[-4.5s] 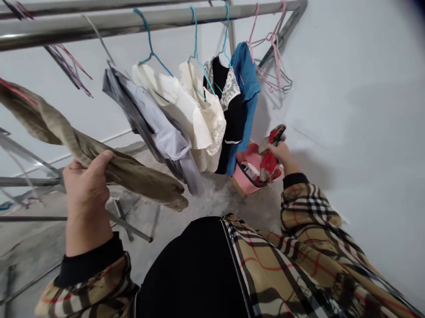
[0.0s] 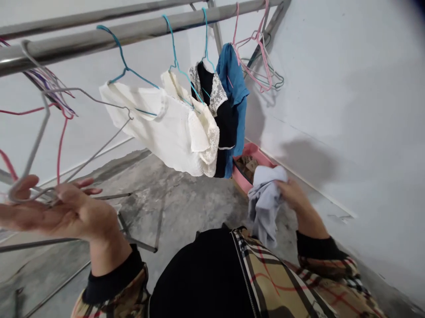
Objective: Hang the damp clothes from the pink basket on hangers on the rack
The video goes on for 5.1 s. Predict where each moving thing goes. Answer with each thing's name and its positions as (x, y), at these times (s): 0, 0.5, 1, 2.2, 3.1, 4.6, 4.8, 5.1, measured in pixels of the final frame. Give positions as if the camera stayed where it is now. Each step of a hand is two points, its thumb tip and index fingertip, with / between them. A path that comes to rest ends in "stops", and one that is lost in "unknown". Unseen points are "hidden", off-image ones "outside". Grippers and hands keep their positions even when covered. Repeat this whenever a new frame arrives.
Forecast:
light grey garment: (266, 201) (334, 114) (244, 158) stops
white top: (156, 128) (156, 128) (163, 131) (146, 130) (165, 122) (231, 171) (251, 153) (277, 118)
teal hanger: (129, 78) (129, 78) (129, 78) (135, 99) (144, 94) (126, 78) (133, 79) (142, 80)
right hand: (273, 181)/(271, 179) (331, 122)/(322, 117) unknown

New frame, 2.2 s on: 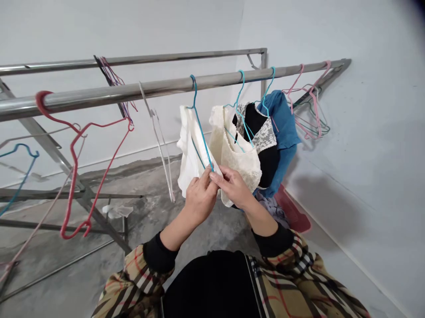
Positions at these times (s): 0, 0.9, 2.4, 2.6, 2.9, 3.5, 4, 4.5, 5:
white top: (194, 155) (214, 153) (262, 215) (290, 202) (332, 174) hidden hidden (298, 199) (298, 199)
teal hanger: (201, 133) (212, 131) (218, 130) (219, 128) stops
light blue hanger: (239, 119) (239, 119) (239, 119) (239, 119) (239, 119) (239, 119) (243, 124) (245, 132) (245, 133)
left hand: (214, 183)/(217, 181) (234, 183)/(231, 170) (195, 183)/(166, 178) unknown
right hand: (211, 174)/(206, 174) (231, 171)/(226, 162) (267, 199)/(264, 202) (306, 187)/(301, 188) (355, 169)/(351, 172) (284, 195)/(275, 192) (266, 175)/(262, 175) (268, 168)/(254, 163) (258, 167)/(252, 167)

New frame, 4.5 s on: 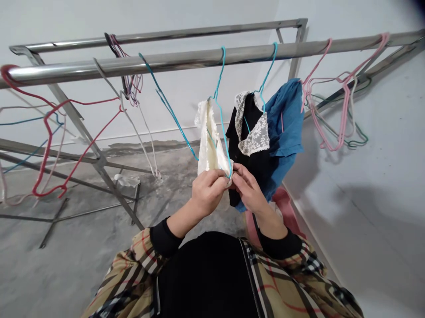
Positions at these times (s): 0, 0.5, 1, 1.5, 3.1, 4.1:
cream lace top: (212, 146) (214, 150) (219, 159) (211, 149) (377, 218) (329, 225)
black top with lace collar: (250, 146) (250, 146) (250, 146) (250, 146) (254, 152) (255, 153)
light blue hanger: (259, 102) (259, 102) (259, 102) (259, 102) (259, 102) (258, 120)
left hand: (224, 180)/(226, 184) (224, 186)/(229, 183) (225, 181)/(220, 177) (220, 181)/(222, 184) (276, 147)/(254, 122) (267, 174)/(265, 165)
right hand: (233, 175)/(225, 166) (228, 171)/(225, 170) (224, 174)/(225, 165) (222, 173)/(221, 167) (394, 160)/(359, 161) (256, 171)/(257, 166)

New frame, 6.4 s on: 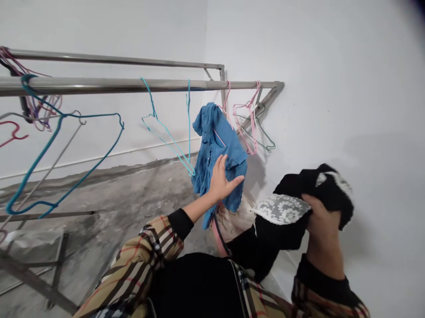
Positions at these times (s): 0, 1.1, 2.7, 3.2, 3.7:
black top with lace collar: (296, 212) (240, 224) stops
blue shirt: (219, 159) (216, 169) (190, 247) outside hidden
pink hanger: (224, 110) (227, 119) (224, 132) hidden hidden
left hand: (243, 177)/(228, 156) (240, 165)/(234, 161) (196, 214)/(195, 215) outside unknown
right hand: (303, 192)/(307, 184) (227, 133)/(224, 132) (235, 139)/(235, 137) unknown

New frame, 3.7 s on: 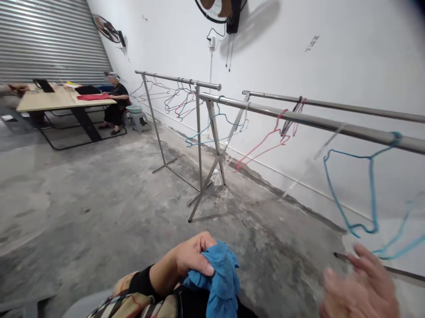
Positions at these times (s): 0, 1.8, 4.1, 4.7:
blue shirt: (218, 281) hidden (206, 218) (225, 216)
pale pink hanger: (240, 128) (236, 141) hidden hidden

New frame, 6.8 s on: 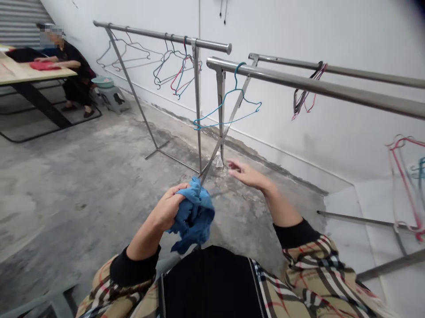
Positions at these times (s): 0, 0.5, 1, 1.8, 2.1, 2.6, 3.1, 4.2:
blue shirt: (193, 216) (168, 222) (174, 215) (160, 242) (157, 250) (179, 228) (209, 223) (249, 236)
teal hanger: (231, 108) (233, 111) (235, 114) (240, 134) (236, 191) (233, 219) (241, 216) (267, 203)
left hand: (195, 194)/(195, 196) (167, 193)/(167, 193) (167, 193)/(166, 194) (156, 205)/(156, 205) (156, 198)/(157, 199) (172, 186)/(168, 193) (214, 195)/(211, 202) (250, 205)/(248, 196)

